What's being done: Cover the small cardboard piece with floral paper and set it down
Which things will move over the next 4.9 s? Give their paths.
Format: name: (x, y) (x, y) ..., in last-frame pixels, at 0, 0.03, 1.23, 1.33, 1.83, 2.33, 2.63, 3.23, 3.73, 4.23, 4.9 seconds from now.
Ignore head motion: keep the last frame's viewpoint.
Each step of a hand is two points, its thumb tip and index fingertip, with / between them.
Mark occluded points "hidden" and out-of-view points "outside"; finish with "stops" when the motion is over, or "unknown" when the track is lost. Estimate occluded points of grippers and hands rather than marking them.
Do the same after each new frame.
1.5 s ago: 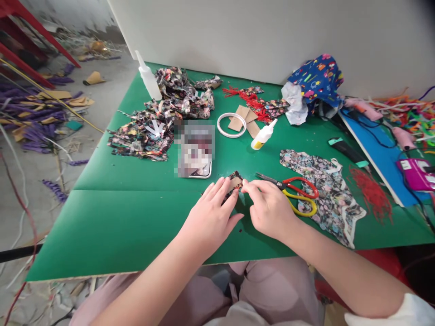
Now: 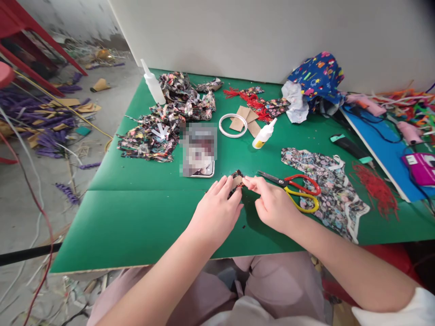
left hand: (240, 204)/(241, 190) (240, 204)/(241, 190) (244, 200)/(244, 181) (244, 199)/(243, 183) (245, 200)/(244, 181) (245, 202)/(243, 181) (247, 203)/(244, 181) (248, 204)/(244, 181) (246, 206)/(242, 181) stops
right hand: (261, 199)/(247, 190) (261, 198)/(247, 190) (259, 192)/(244, 178) (256, 192)/(242, 180) (264, 183)/(253, 171) (260, 196)/(243, 181) (260, 196)/(245, 183) (264, 193)/(251, 176) (254, 189)/(238, 175) (254, 185)/(238, 177) (254, 187)/(236, 180)

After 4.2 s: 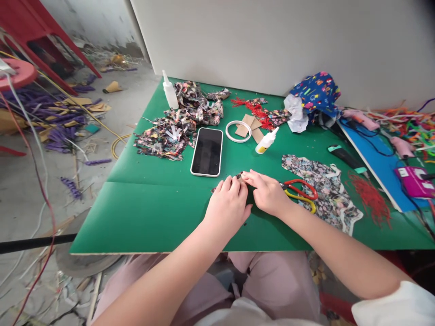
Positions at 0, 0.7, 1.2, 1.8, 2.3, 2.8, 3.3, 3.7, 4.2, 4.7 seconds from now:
right hand: (256, 186)/(242, 177) (256, 188)/(240, 180) (261, 183)/(251, 170) (252, 187)/(238, 173) (254, 187)/(239, 177) (266, 180)/(261, 164) (258, 192)/(243, 177) (265, 186)/(258, 169) (264, 199)/(249, 182) (257, 198)/(242, 183)

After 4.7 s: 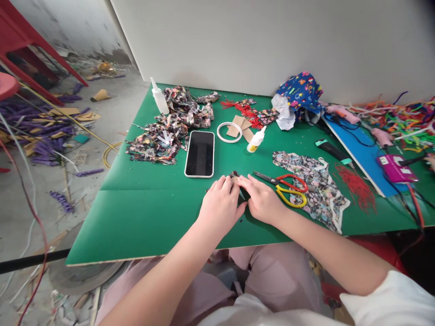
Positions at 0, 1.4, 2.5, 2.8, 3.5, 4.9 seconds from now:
cardboard rectangle wrapped in floral paper: (235, 178) (230, 176) (263, 179) (260, 179) (243, 174) (244, 174)
left hand: (244, 202)/(239, 180) (234, 185)/(234, 184) (283, 165)/(273, 161) (281, 171)/(272, 166) (256, 163)/(241, 145) (256, 162)/(253, 163)
right hand: (251, 195)/(236, 182) (274, 155)/(273, 151) (290, 153)/(284, 151) (288, 148)/(275, 156) (294, 141)/(280, 147) (297, 146)/(267, 141)

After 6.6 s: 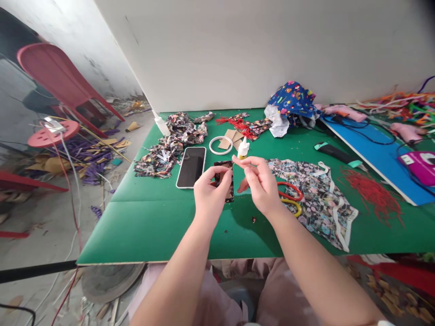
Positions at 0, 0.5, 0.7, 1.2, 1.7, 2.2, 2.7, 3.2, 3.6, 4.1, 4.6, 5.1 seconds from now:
cardboard rectangle wrapped in floral paper: (224, 182) (220, 179) (222, 179) (236, 195) (195, 186) (165, 209) stops
left hand: (230, 171)/(230, 173) (227, 169)/(227, 170) (228, 170)/(228, 170) (236, 176)/(236, 174) (188, 166)/(183, 159) (146, 185)/(148, 190) (140, 185)/(139, 173) (136, 181)/(138, 172) (200, 171)/(202, 163) (219, 167)/(222, 170) (232, 176)/(234, 174) (235, 178)/(237, 174)
right hand: (246, 169)/(240, 165) (252, 161)/(244, 159) (245, 162)/(239, 166) (246, 162)/(246, 166) (247, 159)/(245, 169) (237, 166)/(238, 173) (236, 168)/(237, 174) (236, 167)/(237, 174) (232, 175)/(231, 170) (269, 150)/(232, 161) (281, 157)/(225, 158) (278, 161)/(224, 156)

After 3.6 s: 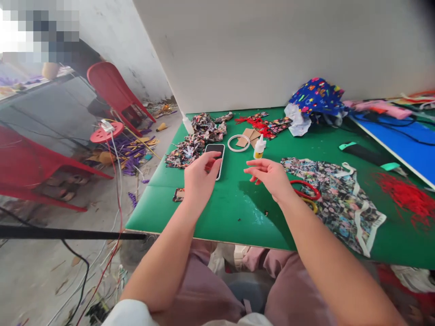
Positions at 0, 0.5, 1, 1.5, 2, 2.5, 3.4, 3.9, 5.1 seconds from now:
left hand: (219, 162)/(221, 156) (235, 159)/(238, 163) (247, 167)/(249, 166) (249, 170)/(251, 166) (244, 168)/(246, 169) (246, 168)/(248, 168) (245, 169)/(246, 172) (245, 169)/(246, 173) (246, 167)/(248, 165)
right hand: (247, 168)/(247, 164) (284, 146)/(248, 155) (294, 152)/(241, 152) (291, 154)/(241, 150) (286, 154)/(239, 152) (287, 153)/(241, 150) (282, 155)/(238, 153) stops

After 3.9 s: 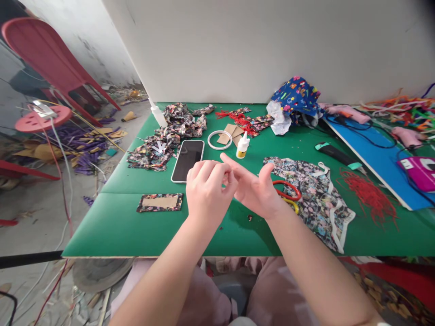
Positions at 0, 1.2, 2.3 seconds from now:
left hand: (228, 173)/(229, 178) (229, 171)/(232, 169) (228, 171)/(231, 171)

